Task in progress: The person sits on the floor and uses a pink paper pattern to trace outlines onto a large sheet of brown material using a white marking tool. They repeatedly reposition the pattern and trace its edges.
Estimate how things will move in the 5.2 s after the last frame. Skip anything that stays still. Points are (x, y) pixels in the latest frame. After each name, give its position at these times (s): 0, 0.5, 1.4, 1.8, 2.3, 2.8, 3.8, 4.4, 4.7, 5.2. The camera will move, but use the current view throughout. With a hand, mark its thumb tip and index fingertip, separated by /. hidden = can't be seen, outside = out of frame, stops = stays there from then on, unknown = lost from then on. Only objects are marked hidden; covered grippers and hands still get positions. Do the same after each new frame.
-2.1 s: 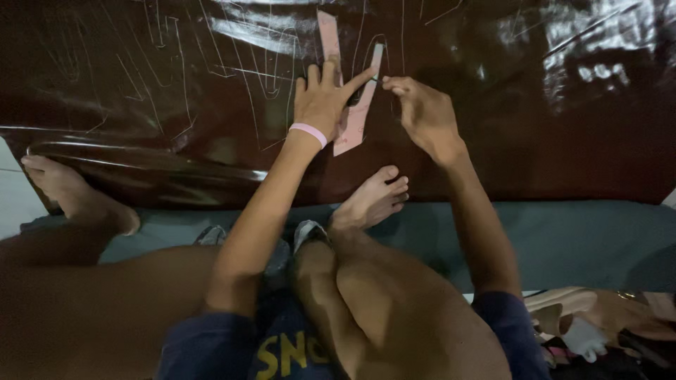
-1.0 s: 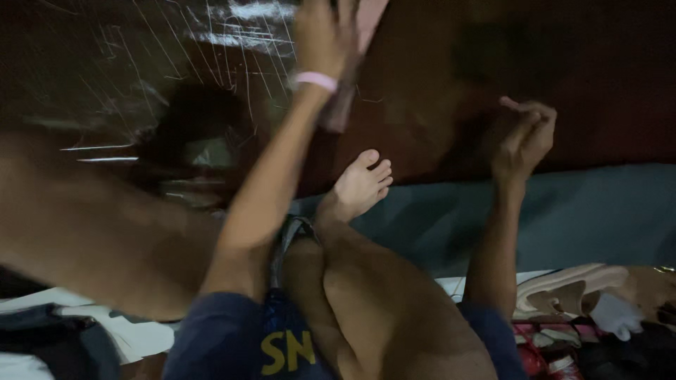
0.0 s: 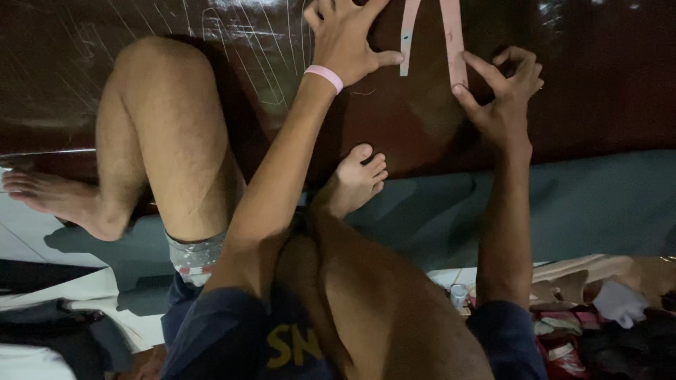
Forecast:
pink Y-shaped paper pattern: (450, 8) (452, 6) outside outside outside outside outside outside outside outside
left hand: (401, 59)/outside (401, 54)/outside (401, 71)/outside (403, 73)/outside (433, 28)/outside (403, 76)/outside (430, 26)/outside (426, 65)/(464, 19) (406, 62)/outside (442, 38)/outside
right hand: (454, 94)/(466, 64) (456, 95)/(469, 66) (456, 93)/(470, 61) (458, 90)/(472, 58) (469, 85)/(487, 49) (460, 92)/(472, 60) (504, 52)/(529, 19) (420, 66)/(411, 58) outside outside

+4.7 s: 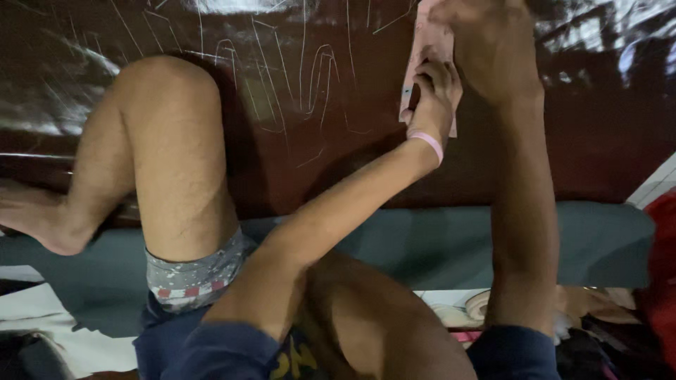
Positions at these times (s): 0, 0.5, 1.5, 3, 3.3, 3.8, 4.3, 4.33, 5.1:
pink Y-shaped paper pattern: (433, 40) (431, 39) (426, 36) (431, 40) (434, 40) (396, 45) (394, 130) (392, 129) (388, 88)
thin marking pen: hidden outside (420, 130) (466, 134) (424, 97) hidden hidden hidden hidden
left hand: (398, 109)/(448, 63) (431, 95)/(445, 64) (403, 102)/(445, 93) (395, 107)/(452, 80) (390, 104)/(449, 33) (376, 89)/(399, 34) (402, 123)/(361, 85) (402, 127)/(364, 86) (434, 173)/(436, 152)
right hand: (444, 28)/(437, 23) outside (438, 149)/(430, 142) (488, 148)/(480, 137) (448, 115)/(437, 103) (516, 177)/(514, 172) (483, 201)/(487, 194) (483, 198)/(487, 192) (479, 74)/(488, 58)

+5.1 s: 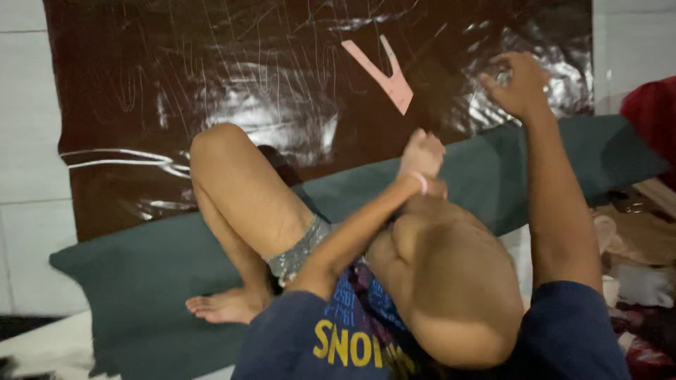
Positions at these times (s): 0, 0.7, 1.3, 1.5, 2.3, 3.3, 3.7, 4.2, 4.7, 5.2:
pink Y-shaped paper pattern: (395, 87) (395, 128) (393, 125) (392, 126) (391, 122) (395, 120) (393, 125) (395, 133) (409, 120) (402, 122)
left hand: (431, 179)/(436, 158) (377, 153)/(370, 84) (376, 155)/(376, 76) (375, 156)/(374, 77) (374, 157)/(372, 75) (372, 153)/(370, 76) (392, 143)/(403, 121) (392, 152)/(408, 125) (388, 118)/(390, 98) (379, 127)/(403, 83)
right hand: (483, 82)/(494, 69) (398, 154)/(419, 102) (391, 153)/(419, 105) (390, 155)/(423, 102) (389, 153)/(422, 100) (398, 147)/(428, 101) (388, 127)/(384, 116) (390, 127)/(383, 126) (430, 35)/(435, 42) (444, 74)/(428, 83)

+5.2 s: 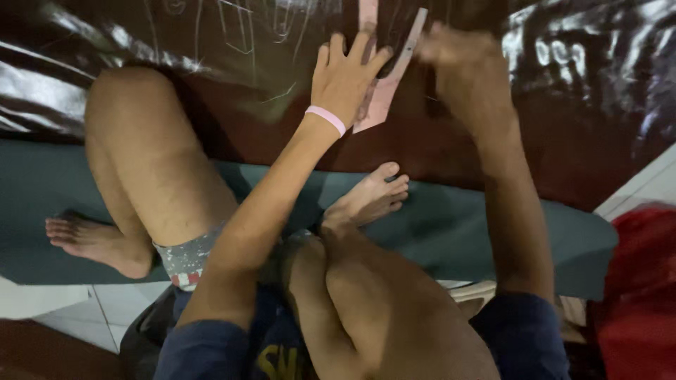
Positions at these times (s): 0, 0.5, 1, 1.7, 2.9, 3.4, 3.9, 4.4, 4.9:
pink Y-shaped paper pattern: (382, 91) (385, 91) (382, 92) (384, 92) (539, 21) (524, 19) stops
thin marking pen: hidden (436, 18) (363, 143) (418, 54) hidden hidden hidden hidden hidden
left hand: (360, 98)/(389, 48) (362, 85)/(407, 41) (360, 91)/(408, 36) (366, 86)/(411, 34) (463, 84)/(507, 14) (471, 81)/(515, 11) (470, 83)/(517, 10) (471, 81)/(518, 10) (475, 64)/(519, 8)
right hand: (439, 40)/(420, 49) (457, 30)/(447, 31) (385, 171)/(375, 155) (434, 62)/(429, 59) (484, 133)/(521, 99) (495, 126)/(519, 98) (493, 127)/(515, 100) (498, 124)/(519, 98) (496, 124)/(519, 97)

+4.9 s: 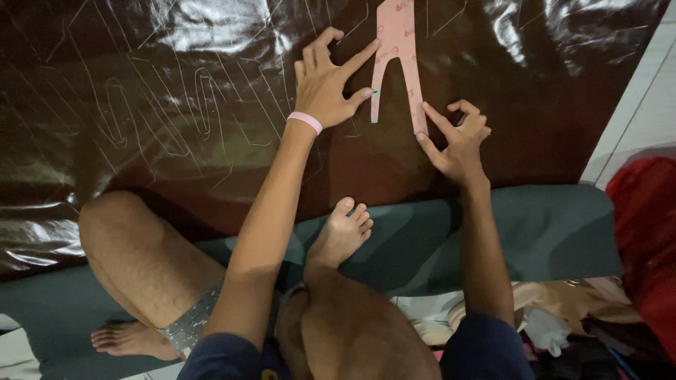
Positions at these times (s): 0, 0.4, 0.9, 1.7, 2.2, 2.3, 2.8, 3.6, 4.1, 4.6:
thin marking pen: hidden hidden hidden outside hidden hidden hidden (392, 122) (415, 130) (437, 138)
left hand: (370, 97)/(378, 45) (369, 123)/(376, 46) (376, 113)/(411, 61) (383, 103)/(412, 57) (408, 92)/(420, 80) (400, 93)/(416, 82) (386, 93)/(412, 85) (378, 109)/(406, 73) (376, 97)/(411, 75) (378, 101)/(411, 87)
right hand: (418, 138)/(426, 109) (418, 138)/(427, 109) (495, 68)/(491, 51) (413, 2)/(397, 4) outside (461, 14)/(441, 9) (445, 50)/(434, 33) (414, 133)/(401, 130) (439, 109)/(428, 108) (460, 150)/(447, 141)

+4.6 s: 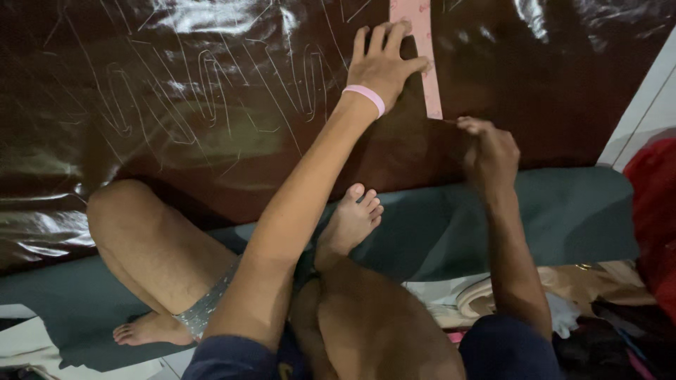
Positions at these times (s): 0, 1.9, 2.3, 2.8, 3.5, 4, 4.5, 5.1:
pink Y-shaped paper pattern: (414, 21) hidden (389, 128) stops
right hand: (476, 133)/(463, 125) (501, 115)/(491, 108) (413, 145)/(428, 104) (404, 139)/(415, 80) stops

